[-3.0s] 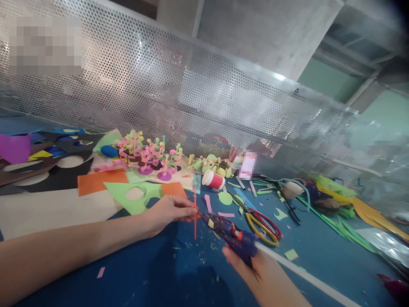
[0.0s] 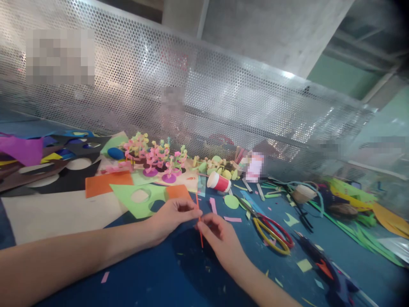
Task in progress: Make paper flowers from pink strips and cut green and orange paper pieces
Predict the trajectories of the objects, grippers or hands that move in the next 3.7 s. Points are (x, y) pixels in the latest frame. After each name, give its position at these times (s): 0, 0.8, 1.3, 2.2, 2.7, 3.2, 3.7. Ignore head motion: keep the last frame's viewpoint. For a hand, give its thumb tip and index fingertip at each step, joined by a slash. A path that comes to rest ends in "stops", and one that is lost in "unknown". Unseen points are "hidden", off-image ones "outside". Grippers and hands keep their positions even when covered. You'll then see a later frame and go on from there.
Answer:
thin orange paper stem: (199, 221) (197, 220) (196, 220) (200, 224) (200, 222) (205, 220) (207, 217)
scissors with red and yellow handles: (267, 229) (267, 229) (265, 225) (247, 247) (246, 248) (249, 249) (250, 254)
left hand: (202, 212)/(199, 216) (202, 210)/(201, 216) (201, 205)/(203, 211) (209, 212)/(209, 223) (211, 212)/(211, 224) (211, 214)/(212, 222) (211, 216)/(212, 220)
right hand: (199, 222)/(198, 227) (205, 215)/(197, 229) (269, 232)/(270, 228) (225, 254)/(229, 233) (227, 257)/(234, 249) (228, 247)/(232, 242) (231, 257)/(234, 249)

